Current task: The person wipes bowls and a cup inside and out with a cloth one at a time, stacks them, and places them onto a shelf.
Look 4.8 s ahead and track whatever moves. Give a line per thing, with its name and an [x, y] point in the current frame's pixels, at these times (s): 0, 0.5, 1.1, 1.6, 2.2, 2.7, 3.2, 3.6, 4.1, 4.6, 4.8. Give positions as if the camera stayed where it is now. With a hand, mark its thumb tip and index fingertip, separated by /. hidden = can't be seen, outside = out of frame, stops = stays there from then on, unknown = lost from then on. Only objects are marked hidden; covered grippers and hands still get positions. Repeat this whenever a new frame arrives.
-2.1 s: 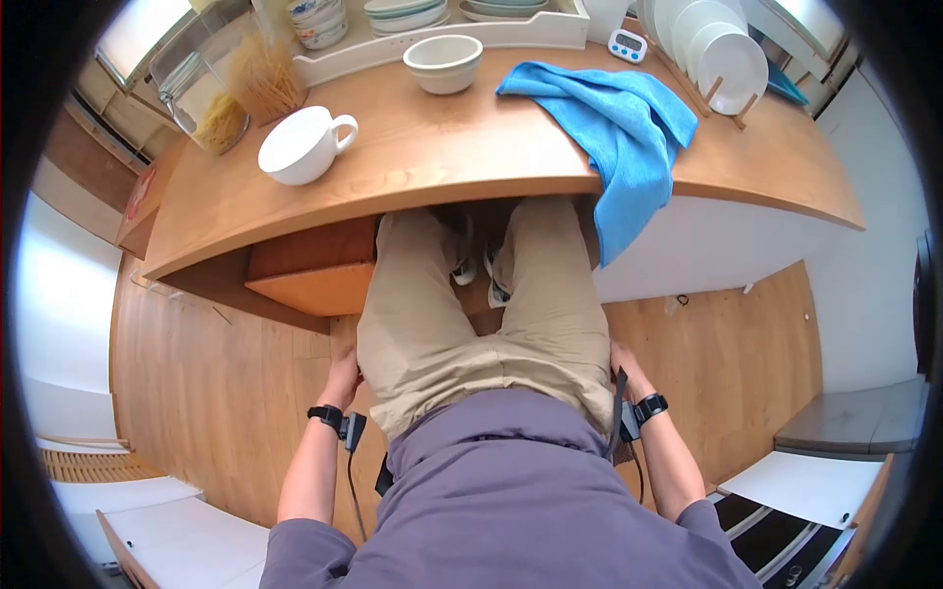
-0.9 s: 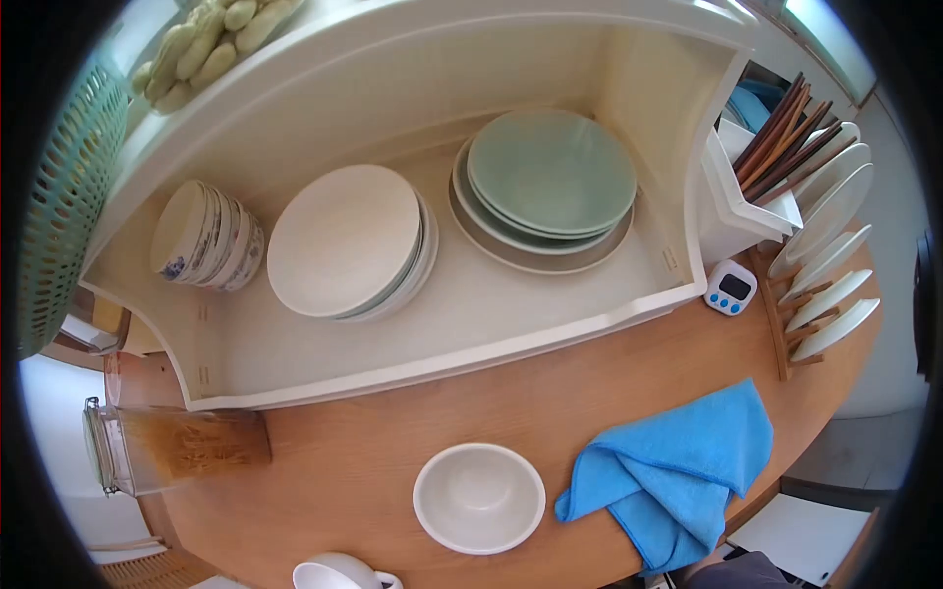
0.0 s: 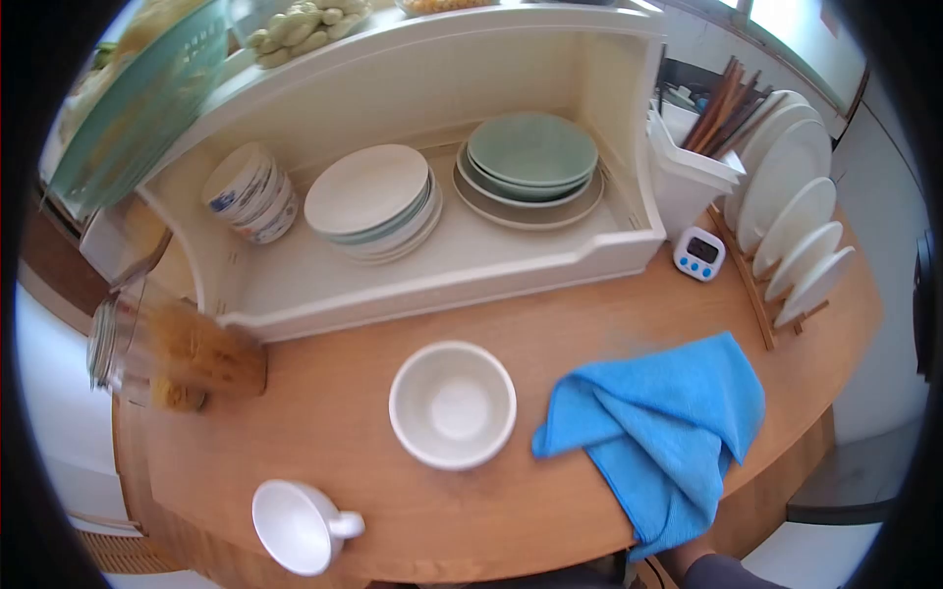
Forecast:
left hand: [411, 525]/[410, 521] [402, 517]/[404, 513] [409, 544]/[413, 535] [409, 533]/[415, 523] [428, 555]/[416, 540] [427, 543]/[415, 533] [425, 540]/[416, 532] [424, 543]/[416, 534] [424, 540]/[416, 532] [428, 542]/[419, 532] [428, 537]/[422, 525]
right hand: [612, 431]/[608, 431] [609, 433]/[606, 432] [616, 487]/[612, 483] [616, 495]/[612, 495] unknown

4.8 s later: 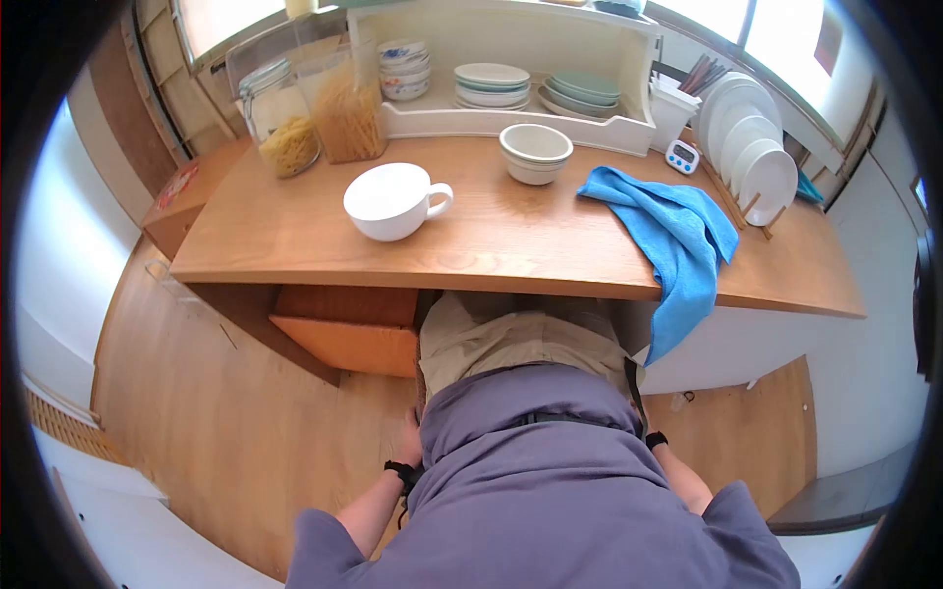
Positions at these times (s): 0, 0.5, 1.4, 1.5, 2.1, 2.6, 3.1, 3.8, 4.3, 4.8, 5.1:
white cup with handle: [387, 200] [387, 200] [387, 200] [387, 200] [387, 200] [387, 200] [387, 200] [395, 194] [530, 222] [478, 248] [503, 287]
blue cloth: [673, 240] [673, 240] [673, 240] [673, 240] [673, 240] [673, 240] [673, 240] [668, 237] [681, 262] [613, 252] [641, 252]
left hand: [428, 414]/[421, 410] [431, 419]/[418, 415] [432, 424]/[425, 415] [432, 422]/[424, 412] [429, 421]/[423, 413] [421, 419]/[417, 414] [391, 303]/[390, 294] [429, 217]/[377, 158] [580, 271]/[493, 143] [463, 259]/[513, 219] [496, 296]/[525, 244]

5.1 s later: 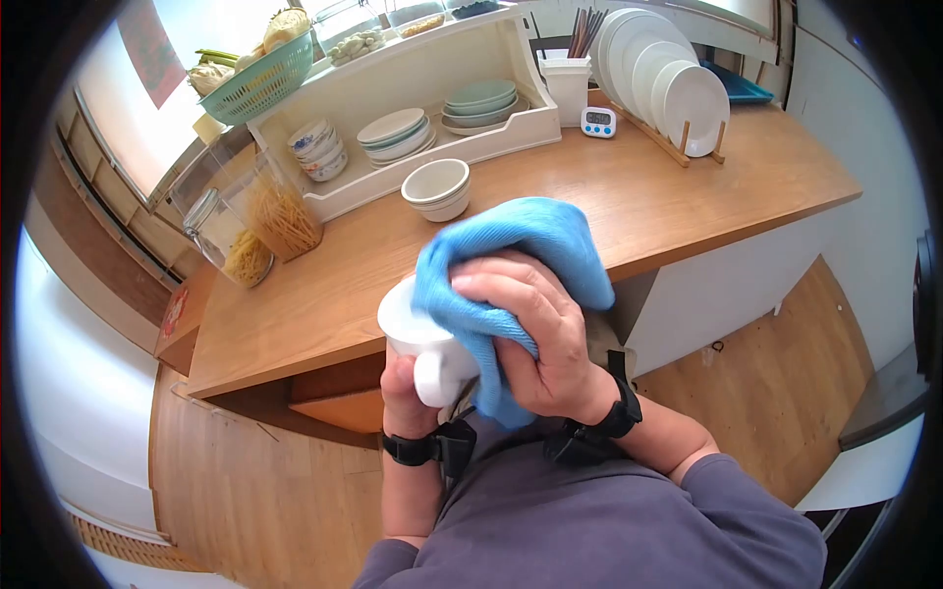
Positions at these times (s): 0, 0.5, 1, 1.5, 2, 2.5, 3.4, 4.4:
white cup with handle: [423, 336] [420, 308] [427, 286] [420, 275] [438, 233] [429, 237] [410, 232] [425, 211]
blue cloth: [508, 265] [494, 314] [502, 291] [491, 296] [499, 273] [518, 241] [499, 228] [517, 239]
left hand: [390, 356]/[430, 290] [353, 296]/[422, 246] [407, 388]/[405, 240] [344, 334]/[402, 232] [345, 242]/[433, 219] [391, 228]/[440, 211] [356, 224]/[412, 208] [384, 221]/[427, 210]
right hand: [483, 320]/[466, 286] [443, 387]/[433, 329] [445, 361]/[441, 294] [445, 368]/[417, 313] [464, 317]/[430, 277] [443, 273]/[421, 264] [411, 249]/[397, 240] [421, 251]/[405, 235]

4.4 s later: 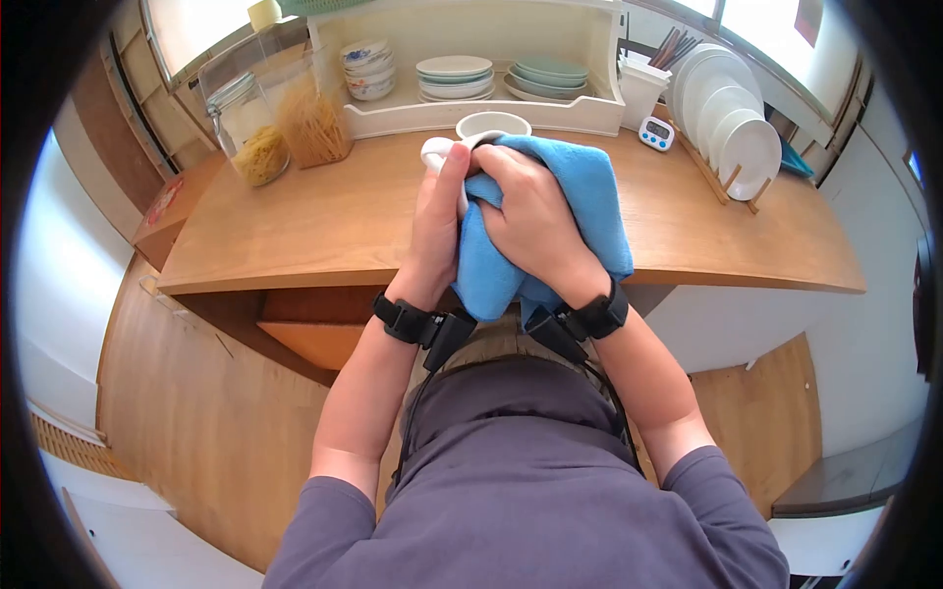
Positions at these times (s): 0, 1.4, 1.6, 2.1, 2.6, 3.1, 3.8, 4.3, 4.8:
white cup with handle: [463, 159] [526, 243] [521, 243] [453, 202] [471, 214] [501, 227] [557, 264] [504, 266] [410, 178]
blue cloth: [553, 214] [636, 296] [626, 309] [565, 255] [604, 271] [625, 274] [614, 310] [622, 314] [635, 244]
left hand: [450, 146]/[493, 152] [570, 300]/[516, 192] [595, 309]/[534, 217] [369, 190]/[480, 145] [372, 215]/[479, 160] [411, 216]/[510, 197] [566, 289]/[542, 333] [418, 212]/[523, 194] [444, 158]/[440, 165]
right hand: [482, 189]/[470, 168] [679, 175]/[617, 189] [680, 188]/[605, 176] [570, 251]/[599, 149] [491, 327]/[628, 236] [576, 313]/[607, 243] [620, 225]/[629, 171] [603, 234]/[619, 180] [674, 172]/[676, 155]

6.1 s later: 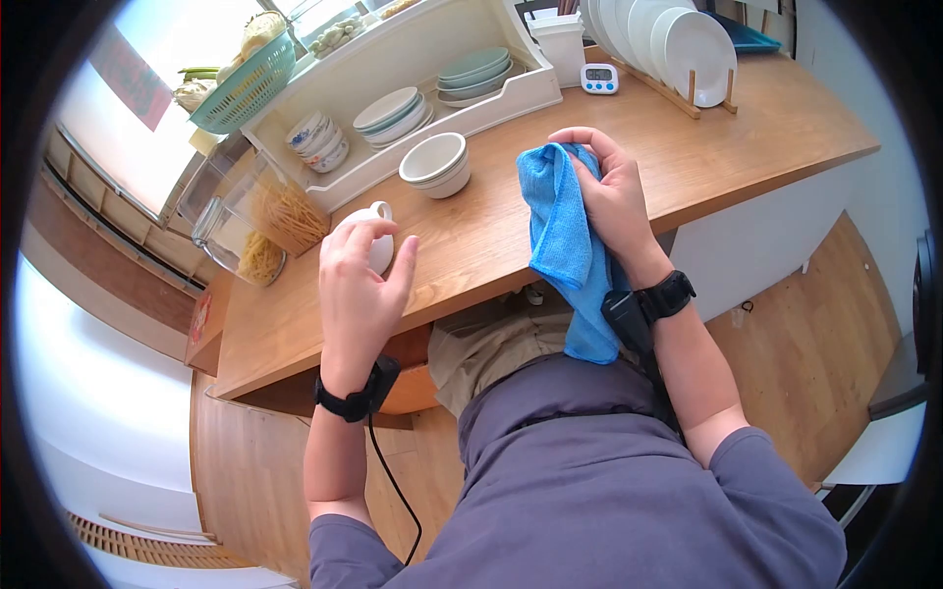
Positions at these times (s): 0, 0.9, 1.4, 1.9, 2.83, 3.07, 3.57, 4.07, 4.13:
white cup with handle: [368, 241] [351, 250] stops
cream bowl with green stripes: [436, 165] [463, 156] [463, 258] [408, 277] [472, 320] [444, 292] [478, 305] [456, 304] [457, 296]
blue cloth: [567, 243] [568, 244] [551, 223] [428, 328] [510, 314] [460, 310] [518, 317] [530, 314] [523, 310]
left hand: [407, 239]/[388, 232] [475, 168]/[454, 178] [424, 254]/[458, 235] [338, 323]/[431, 275] [444, 300]/[491, 309] [354, 286]/[430, 250] [365, 296]/[436, 250] [327, 388]/[508, 267] [336, 386]/[508, 271]
right hand: [563, 154]/[551, 145] [564, 157]/[552, 149] [556, 129]/[553, 95] [422, 363]/[390, 302] [490, 255]/[484, 200] [471, 346]/[461, 212] [457, 407]/[506, 400] [465, 367]/[501, 392] [458, 372]/[481, 397]

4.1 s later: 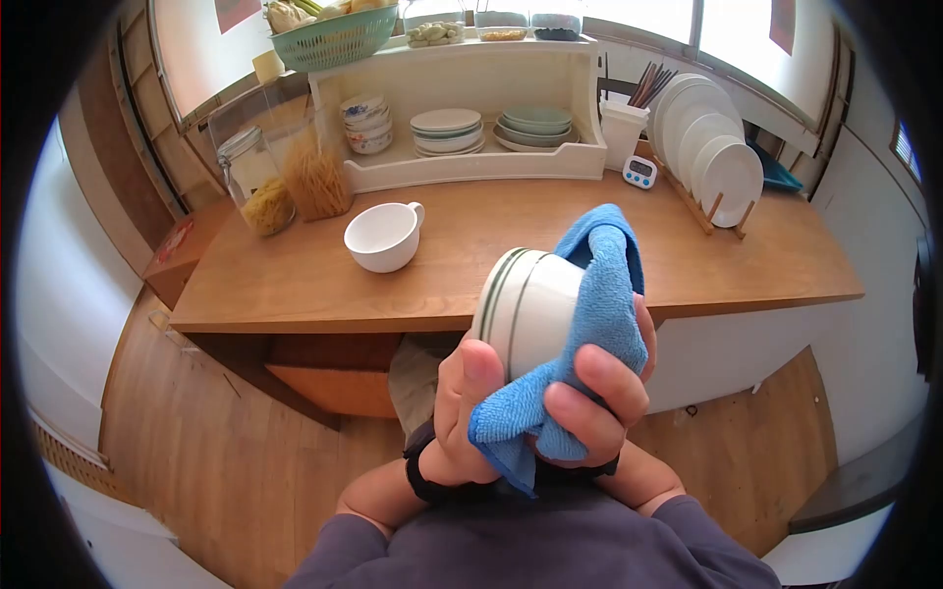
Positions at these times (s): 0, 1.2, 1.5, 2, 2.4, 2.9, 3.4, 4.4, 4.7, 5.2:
cream bowl with green stripes: [530, 312] [495, 307] [501, 309] [549, 368] [523, 349] [537, 321] [537, 394] [456, 271] [451, 303] [489, 323]
blue cloth: [589, 339] [507, 355] [534, 349] [598, 395] [599, 372] [548, 368] [621, 391] [497, 350] [517, 353] [543, 334]
left hand: [418, 353]/[567, 306] [408, 276]/[517, 265] [389, 319]/[530, 289] [582, 419]/[558, 406] [434, 279]/[536, 272] [456, 343]/[561, 325] [565, 421]/[512, 416] [358, 297]/[453, 249] [350, 291]/[433, 247] [430, 311]/[494, 252]
right hand: [498, 378]/[552, 397] [480, 411]/[523, 338] [479, 396]/[494, 353] [576, 347]/[546, 288] [638, 419]/[604, 281] [516, 413]/[559, 339] [595, 333]/[549, 317] [484, 350]/[499, 321] [511, 323]/[540, 284] [532, 304]/[565, 285]

